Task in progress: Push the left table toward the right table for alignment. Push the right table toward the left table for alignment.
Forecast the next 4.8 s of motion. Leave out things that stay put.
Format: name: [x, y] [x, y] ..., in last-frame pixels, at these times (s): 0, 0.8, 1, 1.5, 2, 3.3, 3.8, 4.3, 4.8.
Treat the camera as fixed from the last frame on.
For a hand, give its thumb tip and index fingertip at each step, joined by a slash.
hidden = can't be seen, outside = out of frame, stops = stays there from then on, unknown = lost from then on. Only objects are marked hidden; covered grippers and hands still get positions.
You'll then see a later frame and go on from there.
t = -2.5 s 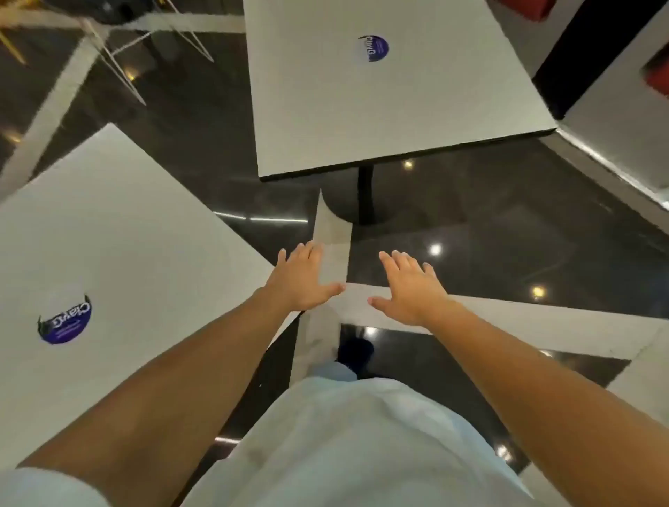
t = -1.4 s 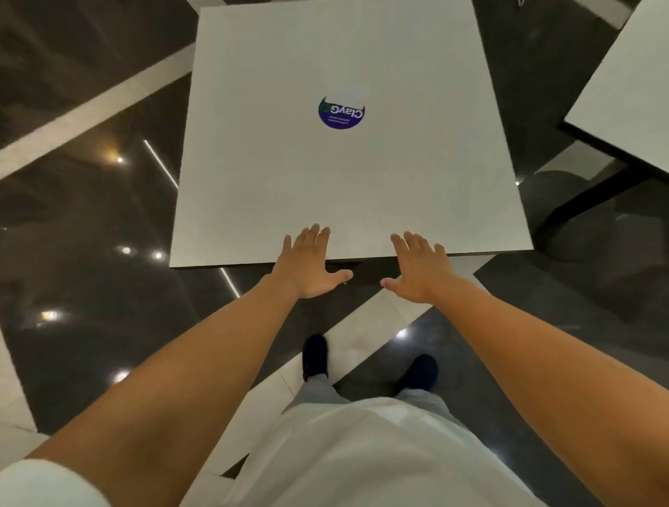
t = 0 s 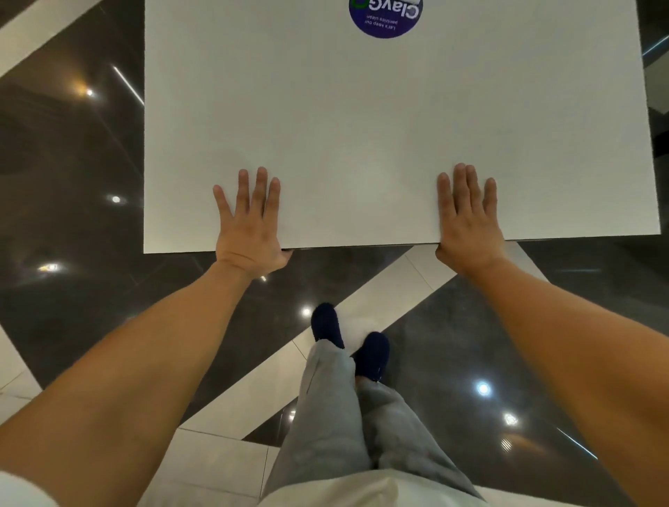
white square table with torn purple sticker: [387, 73] [379, 45] [379, 43] [374, 50] [384, 36] outside stops
left hand: [294, 252]/[270, 178] [223, 192]/[222, 109] [215, 177]/[213, 92] [217, 177]/[209, 91] [247, 179]/[239, 99] [297, 193]/[289, 134] [319, 202]/[318, 125] [487, 249]/[526, 173] outside
right hand: [452, 236]/[447, 175] [365, 217]/[386, 150] [354, 207]/[375, 143] [432, 232]/[441, 162] [470, 202]/[475, 129] [421, 213]/[450, 149] [400, 234]/[450, 166] [534, 315]/[634, 279] outside

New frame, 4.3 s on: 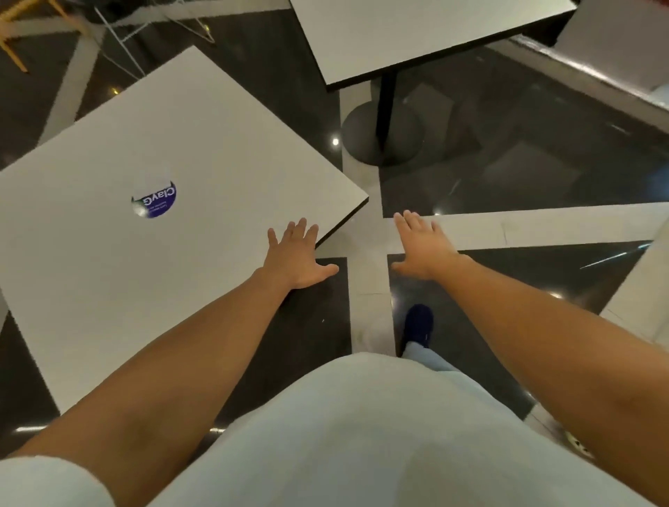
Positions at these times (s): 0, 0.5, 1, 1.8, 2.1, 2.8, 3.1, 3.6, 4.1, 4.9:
white square table with purple sticker and paper slip: [413, 23] [413, 23] [413, 23] [413, 23] [413, 23] [413, 23] [413, 23] [413, 23] [413, 23] [393, 9]
left hand: [337, 264]/[315, 221] [458, 178]/[439, 139] [485, 106]/[466, 71] [565, 9]/outside outside outside outside outside outside outside
right hand: [392, 263]/[399, 209] [509, 187]/[522, 135] [528, 120]/[537, 74] [589, 18]/outside outside outside outside outside outside outside

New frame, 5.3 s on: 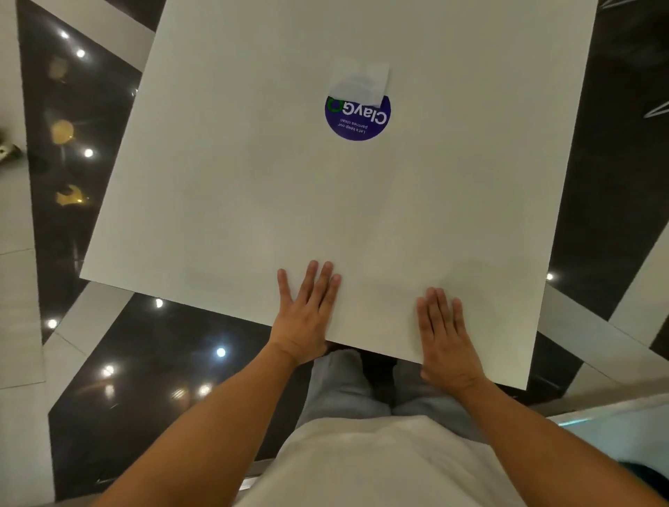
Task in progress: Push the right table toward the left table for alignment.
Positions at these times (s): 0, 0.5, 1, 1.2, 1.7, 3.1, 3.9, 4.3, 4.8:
white square table with purple sticker and paper slip: [355, 134] [371, 114] [375, 109] [380, 105] [393, 91] [343, 71] [357, 60] [354, 57] [363, 42]
left hand: [339, 336]/[331, 273] [328, 329]/[333, 258] [300, 323]/[314, 259] [327, 325]/[336, 258] [397, 307]/[395, 245] [226, 261]/[251, 195] [284, 258]/[300, 197] [267, 255]/[290, 190] [310, 247]/[320, 185]
right hand: [432, 368]/[424, 301] [494, 334]/[482, 268] [510, 319]/[494, 259] [535, 305]/[514, 243] [604, 256]/[566, 186] [436, 282]/[429, 218] [492, 260]/[473, 194] [478, 254]/[465, 194] [516, 230]/[497, 162]

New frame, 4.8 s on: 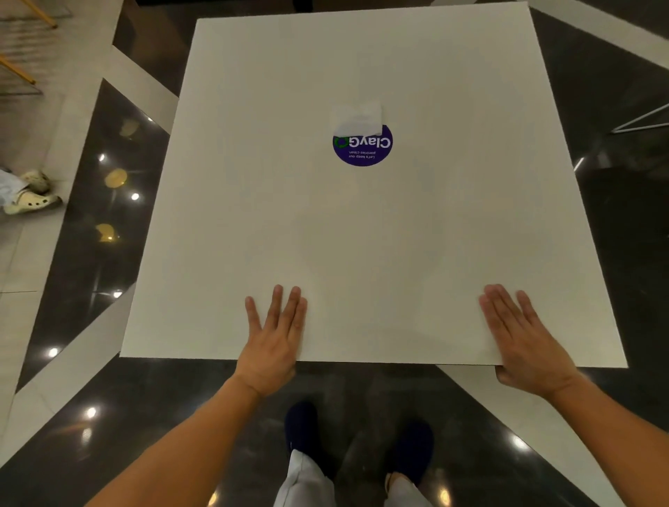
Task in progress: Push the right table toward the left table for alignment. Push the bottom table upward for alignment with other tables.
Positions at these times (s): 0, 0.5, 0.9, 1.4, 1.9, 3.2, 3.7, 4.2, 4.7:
white square table with purple sticker and paper slip: [363, 162] [357, 150] [361, 143] [360, 136] [359, 133] [361, 129] [359, 126] [351, 117] [351, 117]
left hand: [276, 363]/[295, 300] [252, 335]/[283, 273] [275, 326]/[295, 269] [275, 322]/[295, 257] [276, 312]/[295, 246] [293, 300]/[301, 233] [294, 296]/[299, 233] [517, 288]/[464, 232] [613, 163]/[539, 138]
right hand: [509, 381]/[486, 300] [479, 359]/[463, 291] [501, 338]/[480, 268] [490, 325]/[474, 259] [485, 322]/[471, 253] [486, 303]/[476, 233] [483, 298]/[478, 231] [581, 320]/[562, 243] outside/[638, 97]

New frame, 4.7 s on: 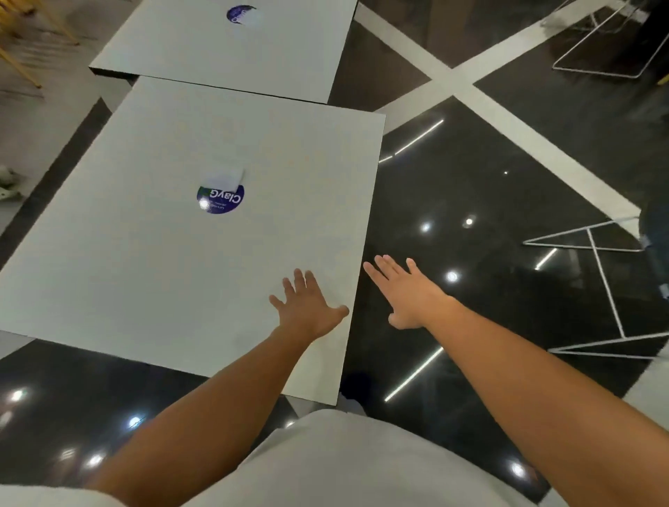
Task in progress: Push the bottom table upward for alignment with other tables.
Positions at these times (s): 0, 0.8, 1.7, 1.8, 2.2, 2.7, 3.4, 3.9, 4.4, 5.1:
white square table with purple sticker and paper slip: [219, 207] [219, 207] [236, 213] [239, 218] [246, 222] [234, 221] [218, 218] [211, 218] [201, 216] [190, 214]
left hand: [346, 303]/[308, 268] [380, 260]/[326, 261] [369, 267]/[320, 269] [363, 267]/[316, 268] [358, 261]/[311, 270] [349, 257]/[303, 266] [328, 258]/[281, 263] [318, 251]/[272, 260] [308, 244]/[262, 258] [296, 246]/[250, 254]
right hand: [395, 312]/[369, 258] [405, 204]/[364, 185] [381, 194]/[345, 175] [379, 192]/[345, 174] [368, 187]/[336, 171] [361, 186]/[328, 170] [342, 184]/[310, 166] [334, 184]/[302, 166] [326, 181]/[292, 165] [318, 181]/[282, 163]

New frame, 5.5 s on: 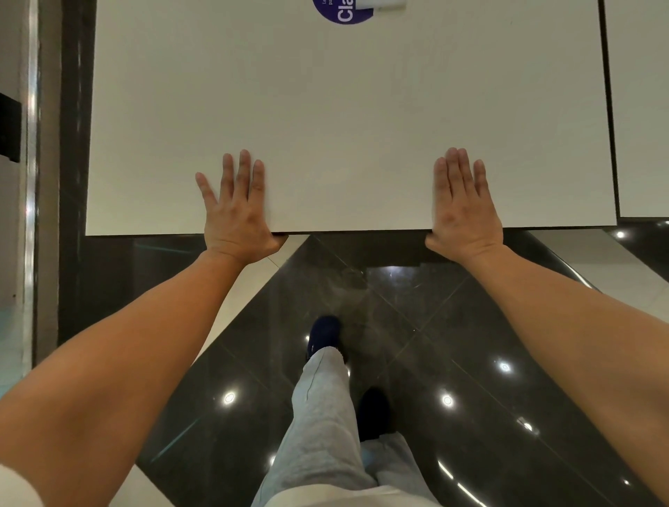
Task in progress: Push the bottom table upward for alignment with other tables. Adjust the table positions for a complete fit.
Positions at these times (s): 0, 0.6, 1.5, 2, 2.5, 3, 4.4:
white square table with purple sticker and paper slip: [347, 63] [347, 60] [346, 58] [346, 59] [345, 45] [345, 26] [359, 13]
left hand: [292, 227]/[257, 161] [291, 223]/[256, 155] [292, 222]/[257, 155] [292, 223]/[256, 156] [294, 217]/[257, 152] [287, 231]/[253, 157] [143, 205]/[77, 116]
right hand: [433, 230]/[442, 160] [434, 225]/[442, 155] [433, 224]/[442, 156] [434, 224]/[442, 156] [434, 220]/[443, 150] [432, 234]/[444, 162] [239, 196]/[210, 93]

